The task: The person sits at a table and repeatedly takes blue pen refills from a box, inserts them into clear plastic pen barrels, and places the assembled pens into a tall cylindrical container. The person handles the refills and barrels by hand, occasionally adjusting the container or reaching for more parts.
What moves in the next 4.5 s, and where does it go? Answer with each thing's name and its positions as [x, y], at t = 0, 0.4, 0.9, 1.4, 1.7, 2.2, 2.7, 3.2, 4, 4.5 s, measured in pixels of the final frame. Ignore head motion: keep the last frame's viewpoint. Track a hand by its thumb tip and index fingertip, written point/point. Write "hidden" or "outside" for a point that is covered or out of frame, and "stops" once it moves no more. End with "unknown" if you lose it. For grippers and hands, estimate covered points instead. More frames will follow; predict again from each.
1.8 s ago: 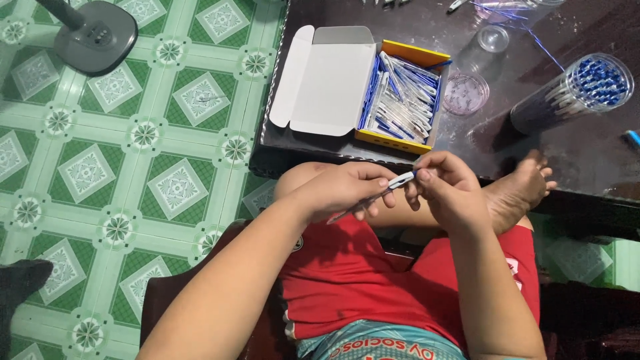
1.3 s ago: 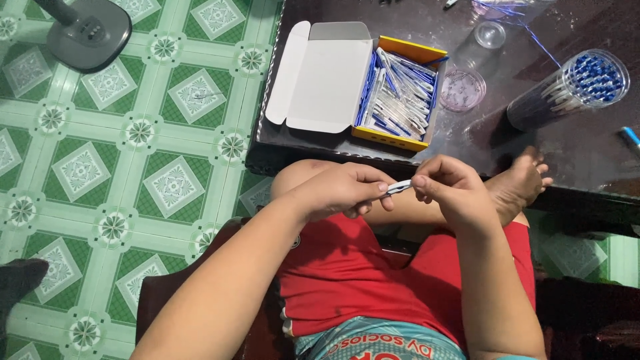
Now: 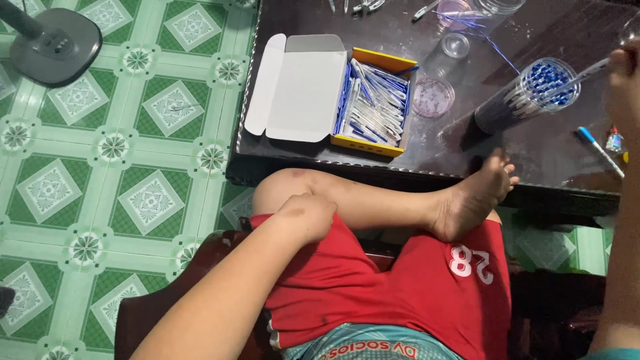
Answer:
clear pen with white clip: [578, 79] [544, 97] hidden hidden hidden hidden hidden hidden hidden hidden
tall clear cylindrical container of pens: [526, 97] [526, 97] [526, 97] [526, 97] [511, 99] [467, 134] [481, 138] [467, 145] [492, 116] [499, 115]
left hand: [323, 217]/[327, 218] [325, 214]/[328, 216] [326, 216]/[327, 217] [327, 215]/[327, 214] [343, 211]/[324, 216] [320, 211]/[346, 207] [326, 208]/[343, 208] [341, 208]/[325, 218] [339, 210]/[324, 219] [343, 213]/[324, 221]
right hand: [609, 44]/[613, 58] [567, 97]/[569, 105] [543, 89]/[546, 95] [509, 86]/[543, 48] [534, 68]/[544, 56] [501, 144]/[480, 126] [528, 144]/[494, 121] [520, 143]/[515, 119] [493, 93]/[527, 61] [504, 111]/[534, 82]

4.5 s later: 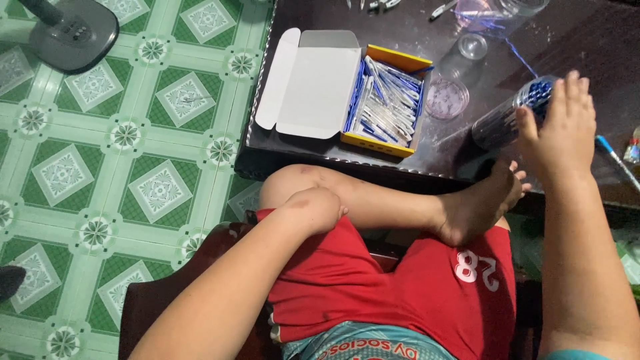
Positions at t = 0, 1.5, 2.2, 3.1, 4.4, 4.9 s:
left hand: [348, 208]/[329, 215] [337, 208]/[327, 206] [337, 208]/[326, 206] [337, 209]/[326, 204] [337, 236]/[329, 227] [390, 181]/[392, 153]
right hand: [518, 110]/[551, 82] [526, 97]/[545, 86] [526, 98]/[544, 86] [524, 97]/[544, 84] [503, 107]/[531, 83] [503, 184]/[507, 179]

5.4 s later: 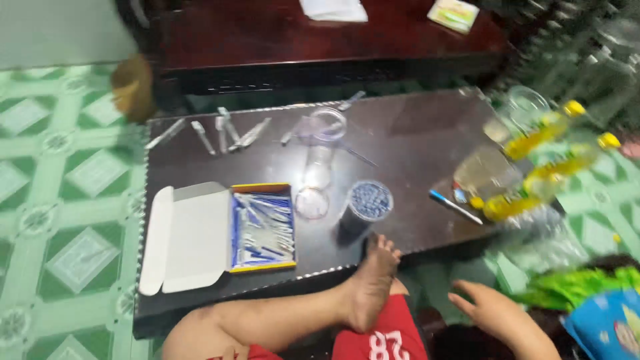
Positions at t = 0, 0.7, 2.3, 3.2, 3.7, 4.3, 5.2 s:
clear pen barrel with white clip: hidden hidden hidden hidden [246, 236] [261, 288] [191, 309]
left hand: [374, 296]/[390, 252] [367, 244]/[386, 240] [388, 293]/[399, 242] [258, 334]/[263, 314] [252, 331]/[257, 327] [260, 289]/[258, 280] [194, 304]/[193, 280]
right hand: [448, 297]/[453, 285] [453, 303]/[456, 290] [392, 325]/[407, 326] [234, 247]/[238, 236] [241, 242]/[242, 235] [269, 311]/[269, 292] [252, 224]/[258, 215]

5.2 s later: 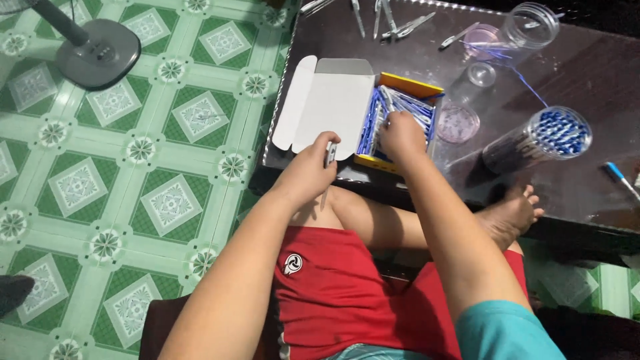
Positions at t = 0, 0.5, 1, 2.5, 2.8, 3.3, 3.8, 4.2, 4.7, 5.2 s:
clear pen barrel with white clip: [327, 168] [328, 157] [322, 154] hidden hidden hidden hidden hidden hidden hidden
left hand: [333, 164]/[336, 143] [326, 161]/[334, 140] [325, 159]/[335, 147] [348, 153]/[356, 155] [346, 157]/[353, 159] [350, 167]/[355, 168] [345, 155]/[356, 161] [355, 169]/[362, 177] [359, 177]/[363, 187] [363, 177]/[368, 189]
right hand: [383, 126]/[390, 121] [455, 123]/[462, 115] [456, 126]/[458, 119] [383, 129]/[391, 126] [388, 132]/[390, 126] [394, 125]/[394, 123] [430, 159]/[431, 168] [417, 157]/[413, 163] [438, 152]/[430, 155] [419, 160]/[408, 159]

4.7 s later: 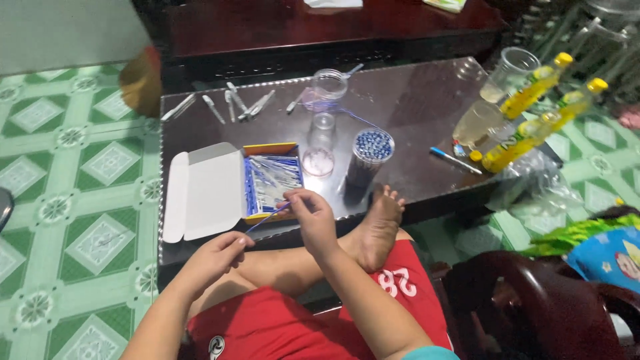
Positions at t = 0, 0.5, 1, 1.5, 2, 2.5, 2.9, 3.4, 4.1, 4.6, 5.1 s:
clear pen barrel with white clip: hidden hidden hidden [233, 243] [233, 236] [233, 235] [236, 234] [239, 233] [244, 238] [235, 244] [227, 232]
left hand: [243, 240]/[253, 246] [244, 238]/[256, 246] [240, 231]/[249, 231] [238, 235]/[243, 222] [224, 228]/[224, 217] [216, 228]/[214, 219] [217, 229]/[215, 221] [212, 228]/[209, 218] [218, 226]/[217, 214] [222, 226]/[223, 211] [228, 230]/[236, 221]
right hand: [293, 195]/[289, 199] [279, 206]/[273, 209] [242, 250]/[238, 220] [301, 195]/[298, 190] [267, 207]/[267, 204] [298, 173]/[297, 170] [327, 174]/[326, 166] [322, 179]/[324, 177] [326, 171]/[323, 169] [313, 184]/[311, 180] [307, 162]/[302, 158]

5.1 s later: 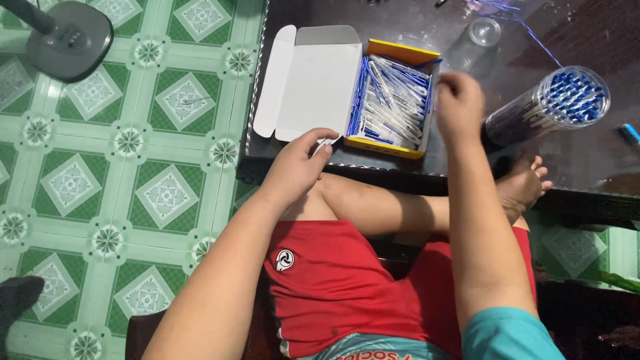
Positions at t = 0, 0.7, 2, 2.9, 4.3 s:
clear pen barrel with white clip: [322, 148] [306, 149] [316, 154] [319, 153] [320, 150]
left hand: [325, 147]/[336, 138] [309, 153]/[318, 150] [319, 159]/[327, 150] [321, 158]/[327, 148] [327, 151]/[336, 139]
right hand: [439, 86]/[434, 78] [366, 125]/[361, 117] [372, 131]/[372, 123] [384, 127]/[384, 122] [365, 134]/[359, 132]

